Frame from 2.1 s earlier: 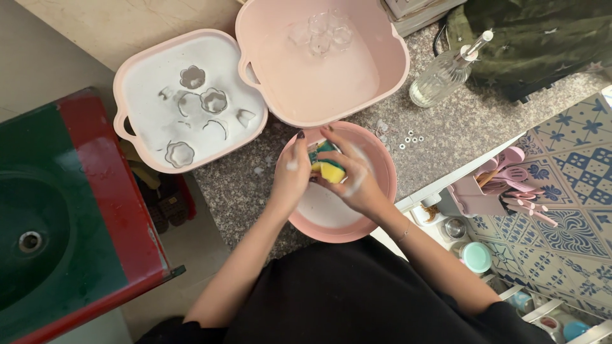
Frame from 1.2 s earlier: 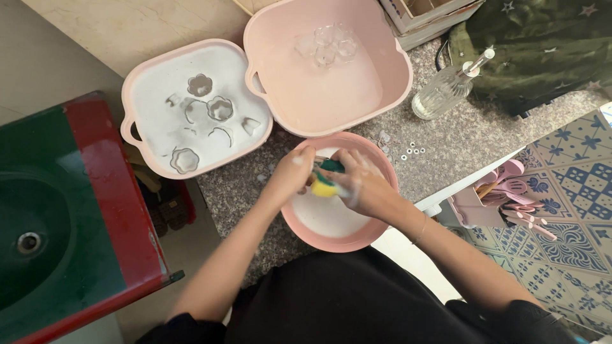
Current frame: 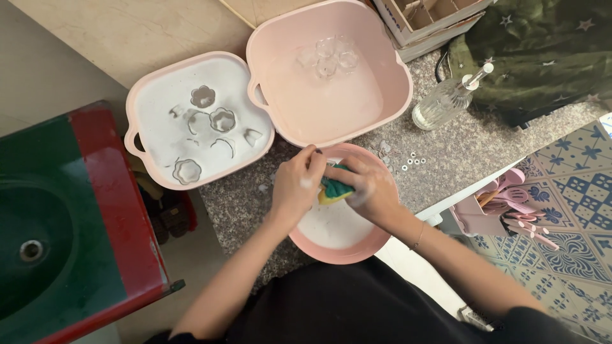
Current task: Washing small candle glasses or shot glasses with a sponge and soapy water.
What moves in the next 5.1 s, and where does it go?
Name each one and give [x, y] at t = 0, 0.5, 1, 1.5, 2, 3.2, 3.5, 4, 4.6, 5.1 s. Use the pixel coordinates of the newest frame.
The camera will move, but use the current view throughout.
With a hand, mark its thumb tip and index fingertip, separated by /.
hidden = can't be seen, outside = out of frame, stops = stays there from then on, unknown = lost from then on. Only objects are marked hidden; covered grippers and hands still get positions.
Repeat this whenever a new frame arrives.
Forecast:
yellow and green sponge: [335, 185] [340, 182] [342, 178] [340, 176] [318, 181] [332, 201] [315, 176] [330, 181] [332, 173] [313, 180]
small clear scalloped glass: hidden hidden [298, 163] [309, 171] [304, 175] [306, 185] hidden hidden hidden hidden
left hand: [317, 154]/[316, 151] [322, 175]/[313, 157] [282, 148]/[302, 155] [298, 157]/[315, 152] [300, 153]/[316, 157] [288, 160]/[305, 162] [301, 161]/[315, 150] [315, 152]/[337, 146] [320, 162]/[331, 174] [306, 164]/[323, 162]
right hand: [343, 186]/[326, 171] [342, 159]/[326, 185] [337, 170]/[326, 166] [341, 172]/[361, 124] [320, 176]/[315, 145] [322, 203]/[323, 176] [316, 199]/[322, 158] [330, 198]/[335, 167] [341, 132]/[337, 167] [309, 217]/[310, 146]

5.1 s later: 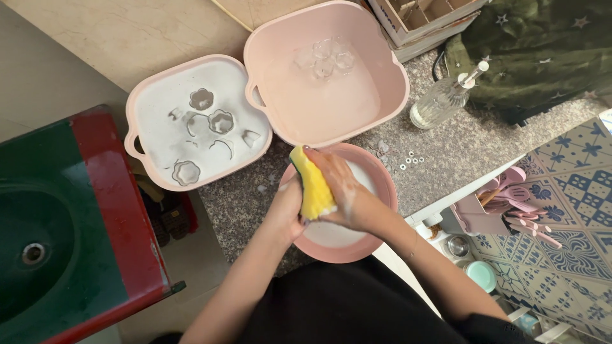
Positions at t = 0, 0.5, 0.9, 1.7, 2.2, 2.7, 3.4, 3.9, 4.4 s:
yellow and green sponge: [312, 183] [312, 177] [324, 170] [331, 163] [324, 177] [327, 159] [348, 156] [335, 164] [334, 150]
small clear scalloped glass: hidden hidden [310, 182] [311, 176] [311, 177] [311, 179] [319, 181] [322, 193] [320, 177]
left hand: [305, 168]/[322, 165] [294, 166]/[308, 163] [300, 170]/[312, 166] [293, 157]/[314, 154] [303, 171]/[323, 164] [298, 161]/[320, 156] [301, 158]/[325, 170] [311, 167]/[328, 181] [305, 157]/[326, 165]
right hand: [308, 221]/[308, 150] [303, 196]/[311, 160] [317, 187]/[322, 157] [316, 182]/[340, 146] [322, 182]/[336, 160] [327, 172]/[327, 164] [350, 177]/[345, 163] [332, 182]/[334, 158] [331, 174]/[331, 154]

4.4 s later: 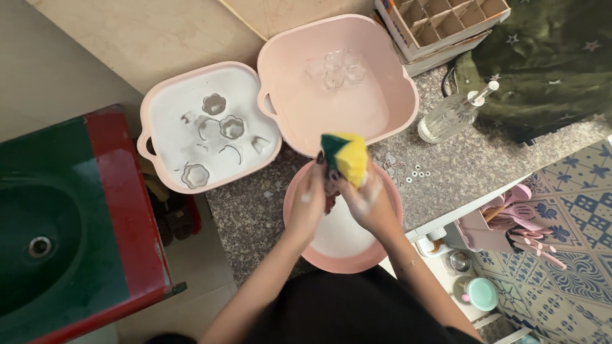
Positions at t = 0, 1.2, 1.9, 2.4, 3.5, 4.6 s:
yellow and green sponge: [345, 158] [344, 167] [338, 175] [360, 159] [345, 175] [340, 220]
small clear scalloped glass: [330, 183] hidden hidden [345, 191] hidden [333, 65]
left hand: [317, 163]/[336, 172] [331, 173]/[346, 180] [320, 174]/[345, 177] [331, 174]/[346, 180] [327, 182]/[344, 184] [206, 129]/[193, 121]
right hand: [341, 181]/[342, 162] [348, 170]/[342, 169] [346, 186]/[345, 170] [360, 171]/[357, 166] [350, 184]/[348, 172] [325, 72]/[329, 68]

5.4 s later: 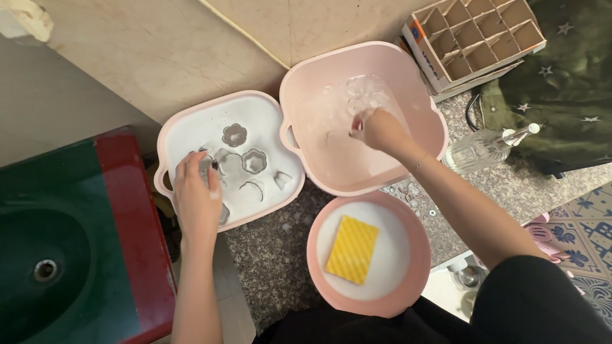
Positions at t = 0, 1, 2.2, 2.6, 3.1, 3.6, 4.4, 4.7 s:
small clear scalloped glass: [358, 128] [343, 150] [335, 141] [337, 134] [324, 136] stops
small clear scalloped glass: [356, 106] [356, 106] [356, 106] [356, 106] [359, 110] [354, 128] [362, 125] [356, 125]
left hand: [210, 169]/[202, 155] [215, 173]/[205, 159] [215, 178]/[203, 163] [213, 179]/[203, 164] [221, 178]/[213, 160] [229, 180]/[222, 162] [236, 184]/[228, 164] [239, 183]/[233, 162]
right hand: [352, 140]/[357, 135] [334, 153]/[340, 137] [333, 151]/[332, 139] [337, 143]/[335, 121] [364, 119]/[364, 115] [358, 126]/[360, 128] [363, 129]/[360, 118] [357, 122]/[370, 118]

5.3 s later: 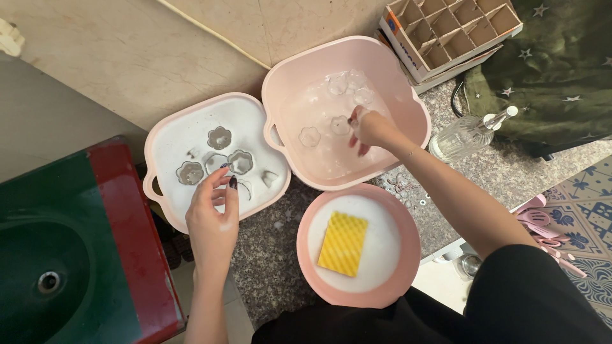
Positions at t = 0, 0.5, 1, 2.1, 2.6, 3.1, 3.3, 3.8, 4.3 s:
small clear scalloped glass: [339, 125] [339, 123] [345, 125] [326, 161] stops
small clear scalloped glass: [363, 96] [363, 96] hidden [354, 120] [332, 125] [333, 131] [337, 129] [342, 128] [349, 145]
right hand: [354, 125]/[350, 127] [342, 130]/[340, 128] [355, 114]/[353, 118] [347, 128]/[355, 112] [336, 139]/[339, 113] [333, 134]/[344, 111] [341, 131]/[345, 115] [347, 138]/[340, 125] [346, 152]/[349, 139]

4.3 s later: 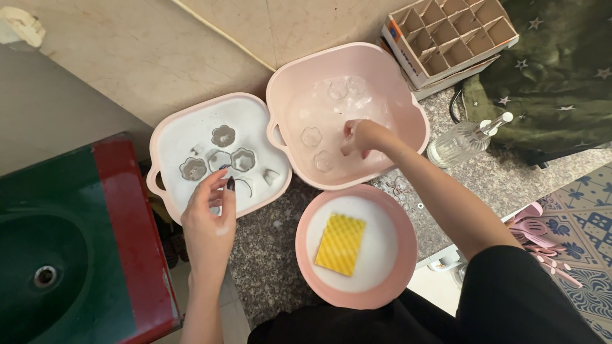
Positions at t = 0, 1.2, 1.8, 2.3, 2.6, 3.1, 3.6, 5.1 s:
small clear scalloped glass: [348, 146] [340, 140] [335, 138] stops
small clear scalloped glass: [338, 90] [338, 90] [337, 95] [354, 119] [362, 118] [347, 162] stops
small clear scalloped glass: [357, 87] [357, 87] [357, 87] [357, 87] [357, 87] [357, 87] [360, 95] [338, 241]
left hand: [228, 190]/[222, 171] [229, 193]/[223, 174] [225, 193]/[218, 174] [226, 192]/[220, 174] [233, 190]/[226, 171] [235, 192]/[229, 172] [231, 193]/[226, 173] [312, 211]/[327, 210]
right hand: [345, 153]/[348, 140] [337, 143]/[333, 134] [343, 105]/[341, 105] [368, 120]/[365, 121] [373, 109]/[375, 114] [353, 112]/[356, 110] [369, 106]/[362, 107] [347, 263]/[343, 231]

